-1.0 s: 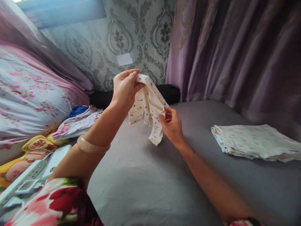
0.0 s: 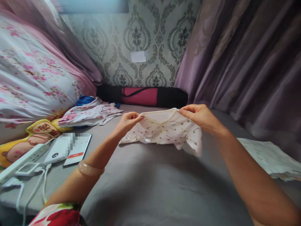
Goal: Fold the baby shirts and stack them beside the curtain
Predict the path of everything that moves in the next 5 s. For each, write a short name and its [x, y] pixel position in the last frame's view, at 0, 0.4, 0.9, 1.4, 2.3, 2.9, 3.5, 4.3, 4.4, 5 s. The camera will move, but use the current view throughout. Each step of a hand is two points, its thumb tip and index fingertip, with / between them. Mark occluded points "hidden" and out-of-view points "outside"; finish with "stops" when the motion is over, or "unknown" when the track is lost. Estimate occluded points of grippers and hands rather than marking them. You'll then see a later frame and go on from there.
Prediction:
white patterned baby shirt: [160, 129] [161, 130] [159, 126] [159, 108] [158, 115] [161, 110] [158, 171] [155, 148] [154, 144] [154, 141]
left hand: [145, 117]/[142, 120] [143, 112]/[143, 114] [144, 98]/[139, 97] [139, 91]/[137, 93] [142, 91]/[142, 94] [144, 88]/[143, 91] [133, 115]/[130, 119] [143, 122]/[141, 124] [144, 120]/[141, 121] [147, 118]/[145, 119]
right hand: [178, 110]/[179, 114] [181, 115]/[180, 117] [187, 103]/[191, 105] [192, 102]/[189, 105] [189, 100]/[187, 101] [189, 90]/[187, 93] [190, 115]/[187, 120] [170, 125]/[171, 126] [169, 123]/[170, 124] [164, 119]/[164, 120]

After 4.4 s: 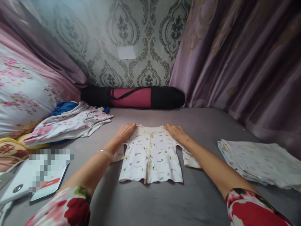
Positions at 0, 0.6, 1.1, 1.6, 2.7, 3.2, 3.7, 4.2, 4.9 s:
white patterned baby shirt: [150, 154] [150, 150] [148, 147] [151, 146] [149, 146] [149, 146] [150, 146] [150, 147] [148, 144]
left hand: [137, 127]/[134, 128] [141, 123]/[139, 125] [139, 123]/[137, 123] [167, 130]/[169, 128] [171, 134]/[167, 126] [171, 134]/[168, 126] [173, 136]/[168, 127] [172, 135]/[168, 127] [120, 135]/[116, 132]
right hand: [166, 128]/[167, 129] [161, 124]/[160, 124] [161, 120]/[162, 124] [172, 131]/[177, 132] [193, 132]/[197, 133] [197, 133]/[197, 133] [188, 130]/[186, 127] [181, 134]/[180, 128] [157, 130]/[160, 123]

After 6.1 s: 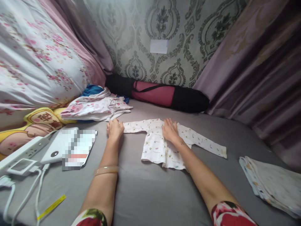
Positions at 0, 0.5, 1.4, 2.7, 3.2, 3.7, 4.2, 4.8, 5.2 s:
right hand: [163, 127]/[164, 121] [151, 123]/[153, 119] [143, 126]/[146, 120] [196, 159]/[195, 164] [193, 168]/[193, 169] [193, 165]/[192, 161] [194, 167]/[194, 161] [192, 168]/[189, 162] [173, 166]/[169, 163]

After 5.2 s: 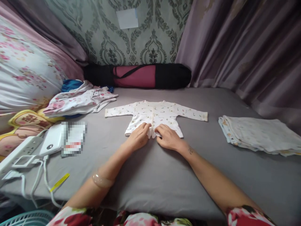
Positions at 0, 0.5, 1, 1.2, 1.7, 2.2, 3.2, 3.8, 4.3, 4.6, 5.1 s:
left hand: [145, 135]/[152, 128] [152, 130]/[151, 134] [157, 137]/[156, 138] [157, 140]/[155, 143] [130, 127]/[129, 128] [132, 126]/[130, 130] [133, 127]/[129, 130] [131, 129]/[127, 135] [129, 130]/[123, 138] [127, 126]/[122, 133] [126, 123]/[124, 129]
right hand: [159, 136]/[155, 134] [162, 122]/[162, 126] [158, 131]/[154, 133] [157, 134]/[154, 138] [153, 133]/[153, 123] [163, 126]/[167, 118] [161, 109]/[165, 103] [130, 113]/[131, 113] [137, 107]/[134, 107] [130, 120]/[134, 112] [128, 127]/[131, 118]

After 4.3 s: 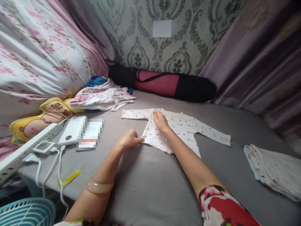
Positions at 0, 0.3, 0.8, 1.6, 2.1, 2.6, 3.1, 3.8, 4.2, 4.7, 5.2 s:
left hand: [144, 138]/[137, 145] [142, 133]/[137, 139] [142, 130]/[139, 135] [156, 142]/[159, 138] [158, 145]/[161, 139] stops
right hand: [154, 115]/[151, 114] [146, 127]/[150, 119] [143, 134]/[147, 124] [161, 136]/[164, 127] [177, 132]/[182, 126] [179, 126]/[185, 121] [183, 120]/[188, 116] [224, 133]/[228, 133] [225, 138]/[225, 137] [232, 123]/[229, 122] [214, 112]/[212, 112]

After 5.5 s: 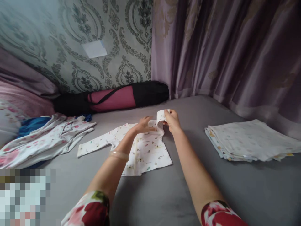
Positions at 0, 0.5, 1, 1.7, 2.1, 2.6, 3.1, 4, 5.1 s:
left hand: [157, 129]/[154, 118] [136, 125]/[136, 127] [130, 131]/[131, 126] [128, 133]/[132, 129] [128, 131]/[130, 127] [130, 136]/[133, 132] [129, 135]/[131, 133] [96, 135]/[98, 136] unknown
right hand: [165, 110]/[164, 110] [159, 110]/[151, 113] [157, 121]/[155, 118] [152, 127]/[156, 121] [148, 126]/[152, 119] [148, 126]/[153, 120] [136, 133]/[137, 126] [126, 136]/[130, 127] [113, 137]/[116, 134]

